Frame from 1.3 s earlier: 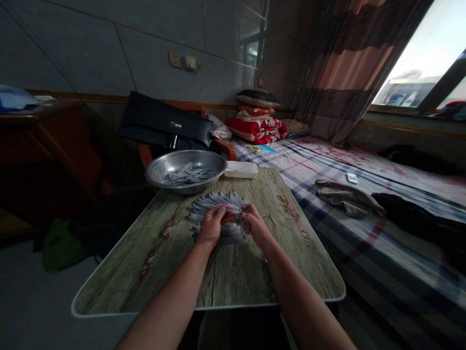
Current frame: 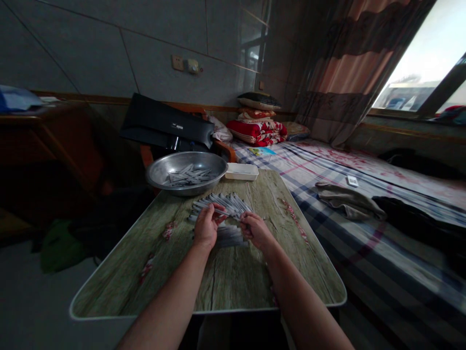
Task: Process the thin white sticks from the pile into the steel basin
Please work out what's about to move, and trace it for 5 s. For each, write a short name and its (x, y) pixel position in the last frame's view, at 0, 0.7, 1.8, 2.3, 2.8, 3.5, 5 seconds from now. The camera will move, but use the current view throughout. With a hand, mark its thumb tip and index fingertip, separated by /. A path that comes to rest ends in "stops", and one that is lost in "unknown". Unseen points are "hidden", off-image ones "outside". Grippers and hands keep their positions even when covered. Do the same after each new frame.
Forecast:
thin white stick: (224, 213) (231, 220) (232, 222) (231, 226) (225, 223) (207, 194) hidden
left hand: (215, 203)/(218, 209) (226, 208)/(226, 212) (234, 217)/(235, 212) (234, 219)/(238, 214) (226, 211)/(226, 210) (213, 190)/(214, 189) (231, 211)/(231, 197)
right hand: (241, 220)/(244, 220) (236, 219)/(240, 222) (239, 217)/(233, 213) (252, 209)/(245, 207) (253, 209)/(249, 209) (251, 209)/(247, 210) (236, 218)/(233, 219)

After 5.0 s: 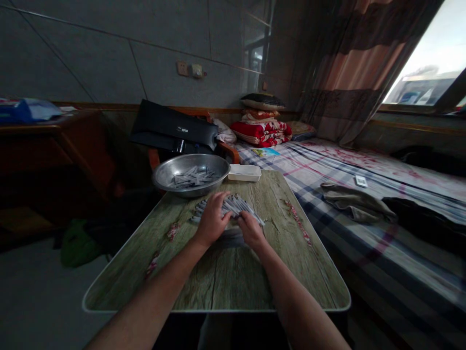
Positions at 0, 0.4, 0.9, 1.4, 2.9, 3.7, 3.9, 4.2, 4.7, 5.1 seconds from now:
left hand: (231, 212)/(231, 198) (236, 202)/(239, 210) (235, 205)/(237, 214) (234, 206)/(234, 213) (231, 206)/(232, 214) (233, 207)/(234, 215) (236, 208)/(236, 217) (232, 207)/(232, 215) stops

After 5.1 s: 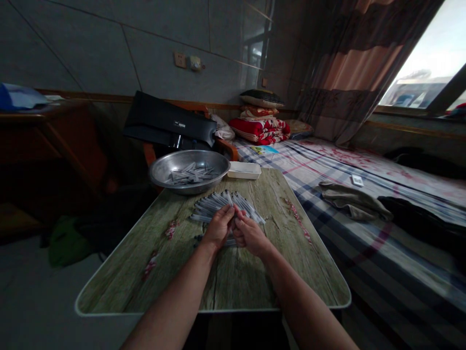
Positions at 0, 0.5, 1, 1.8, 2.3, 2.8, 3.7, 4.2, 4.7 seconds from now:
right hand: (235, 217)/(233, 223) (230, 219)/(227, 206) (233, 219)/(227, 216) (234, 217)/(231, 219) (247, 208)/(246, 214) (250, 206)/(253, 219) (242, 213)/(244, 215) (245, 210)/(245, 215) (246, 208)/(244, 217)

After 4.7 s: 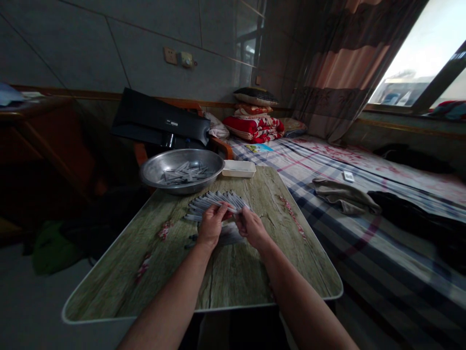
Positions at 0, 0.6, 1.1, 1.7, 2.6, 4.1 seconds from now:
thin white stick: (231, 211) (225, 210) (201, 206) (226, 222) (233, 224) hidden
left hand: (229, 203)/(228, 207) (220, 200)/(222, 206) (201, 202)/(200, 202) (225, 210)/(227, 206) (232, 212)/(239, 208) (208, 240)/(210, 235)
right hand: (240, 207)/(239, 216) (236, 215)/(236, 217) (242, 210)/(244, 215) (247, 214)/(250, 209) (242, 219)/(240, 197) (242, 218)/(237, 213)

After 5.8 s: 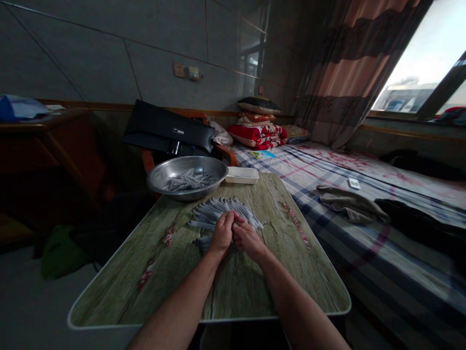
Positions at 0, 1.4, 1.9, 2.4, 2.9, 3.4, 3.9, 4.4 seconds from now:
thin white stick: (234, 219) (227, 219) (226, 229) (225, 224) (233, 218) stops
left hand: (234, 210)/(237, 218) (223, 206)/(224, 210) (235, 221)/(236, 216) (233, 222)/(236, 219) (231, 213)/(231, 215) stops
right hand: (230, 224)/(234, 231) (232, 223)/(231, 227) (250, 209)/(248, 223) (245, 213)/(248, 225) unknown

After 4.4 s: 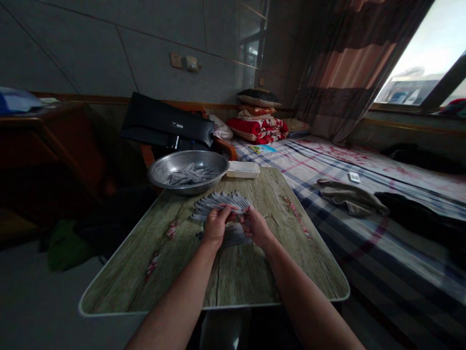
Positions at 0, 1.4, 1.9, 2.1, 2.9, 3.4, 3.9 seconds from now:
thin white stick: (235, 212) (217, 204) (228, 222) (235, 225) (234, 224) (210, 190) hidden
left hand: (232, 205)/(231, 208) (229, 204)/(225, 204) (227, 209)/(229, 205) (234, 213)/(238, 207) (231, 212)/(236, 211) (208, 183)/(208, 178) (189, 169)/(186, 169)
right hand: (246, 208)/(244, 213) (245, 213)/(248, 217) (255, 205)/(251, 208) (273, 198)/(251, 202) (261, 203)/(253, 200) (253, 207)/(251, 201) (253, 207)/(251, 203)

